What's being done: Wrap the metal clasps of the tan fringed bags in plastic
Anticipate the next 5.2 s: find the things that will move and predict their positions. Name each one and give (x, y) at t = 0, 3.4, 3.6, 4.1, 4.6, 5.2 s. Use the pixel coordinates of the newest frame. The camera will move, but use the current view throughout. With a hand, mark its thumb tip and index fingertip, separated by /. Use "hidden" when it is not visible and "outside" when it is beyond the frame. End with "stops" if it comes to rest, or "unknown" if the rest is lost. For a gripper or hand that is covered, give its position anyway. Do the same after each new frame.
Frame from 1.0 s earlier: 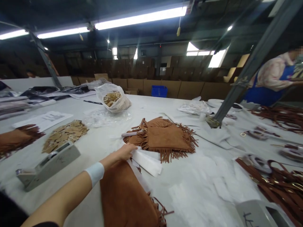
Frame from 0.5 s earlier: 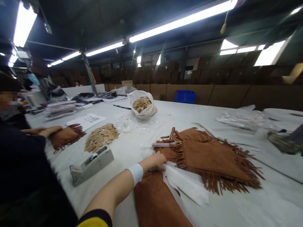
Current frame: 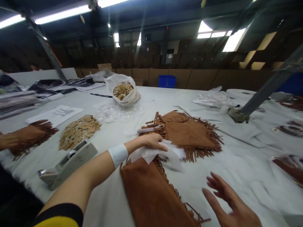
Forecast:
tan fringed bag: (154, 195) (152, 208) (149, 210) (154, 205) (147, 213) (148, 216)
yellow-handled scissors: hidden (279, 202) (240, 157) (233, 148) stops
left hand: (163, 142)/(160, 141) (130, 207)/(127, 202) (140, 215)/(140, 214) (144, 210)/(147, 207) outside outside
right hand: (203, 191)/(209, 174) (279, 205)/(281, 209) (246, 168)/(251, 163) outside outside outside

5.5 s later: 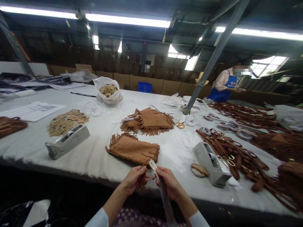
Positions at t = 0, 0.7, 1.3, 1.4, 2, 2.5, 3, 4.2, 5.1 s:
small translucent wrapping piece: hidden hidden hidden hidden hidden hidden (187, 157) (161, 168) (164, 158)
left hand: (147, 167)/(147, 171) (147, 164)/(147, 170) (158, 173)/(161, 172) (158, 176)/(161, 173) (157, 173)/(157, 174) (155, 169)/(156, 169) (155, 168)/(156, 169) (160, 161)/(160, 167) (160, 163)/(158, 171)
right hand: (154, 168)/(153, 173) (157, 174)/(152, 172) (159, 170)/(158, 164) (159, 164)/(154, 164) (200, 177)/(195, 171) (193, 160)/(190, 158) (190, 153)/(191, 154) (163, 160)/(163, 165) (166, 155)/(166, 160)

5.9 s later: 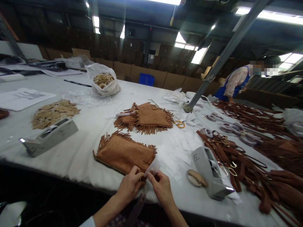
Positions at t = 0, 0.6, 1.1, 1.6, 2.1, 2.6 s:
tan fringed bag: (125, 155) (128, 157) (127, 159) (126, 158) (126, 159) (126, 161)
small translucent wrapping piece: (151, 168) (134, 202) (128, 205) (126, 211) (128, 202) (126, 198)
left hand: (141, 180)/(147, 178) (136, 192)/(135, 203) (128, 217)/(129, 214) (127, 209)/(128, 215) (132, 193)/(131, 203) (125, 192)/(126, 201)
right hand: (147, 173)/(147, 174) (143, 197)/(137, 188) (140, 195)/(133, 189) (136, 194)/(129, 192) (136, 194)/(129, 188) (129, 197)/(128, 208)

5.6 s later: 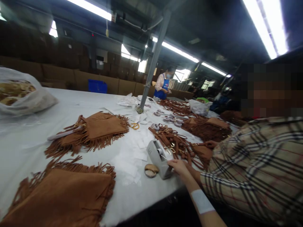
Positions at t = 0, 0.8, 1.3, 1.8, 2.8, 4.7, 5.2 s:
tan fringed bag: hidden hidden (75, 193) (77, 191) (77, 190) (10, 152) (3, 141)
tan fringed bag: (104, 128) (104, 128) (104, 128) (104, 128) (104, 128) (104, 128) (107, 122)
piece of clear tape: hidden (175, 170) outside outside hidden hidden hidden
right hand: (169, 162)/(169, 164) (175, 173)/(175, 177) (91, 226)/outside outside outside (106, 147)/(110, 146) (101, 128)/(104, 130)

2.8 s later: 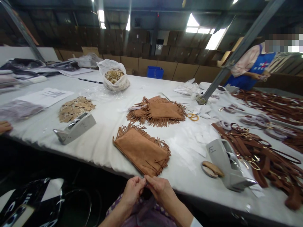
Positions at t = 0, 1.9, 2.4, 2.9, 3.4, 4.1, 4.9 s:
tan fringed bag: (142, 151) (115, 113) (110, 107) stops
tan fringed bag: (165, 110) (165, 110) (166, 107) (165, 104) (148, 132) (145, 148) (145, 148)
left hand: (146, 176)/(141, 185) (108, 101)/(104, 96) (133, 103)/(133, 100) (144, 106)/(143, 109) (126, 168)/(129, 168) (122, 184)/(124, 189) (131, 170)/(129, 174)
right hand: (148, 182)/(144, 179) (165, 129)/(167, 130) (160, 112)/(162, 115) (165, 105)/(166, 105) (154, 135)/(152, 134) (129, 172)/(126, 173) (133, 169)/(132, 170)

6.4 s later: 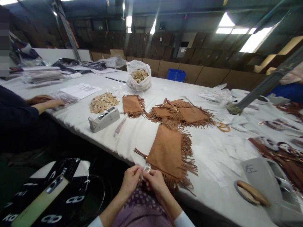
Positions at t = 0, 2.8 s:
left hand: (144, 168)/(143, 172) (147, 181)/(145, 180)
right hand: (143, 169)/(145, 178) outside

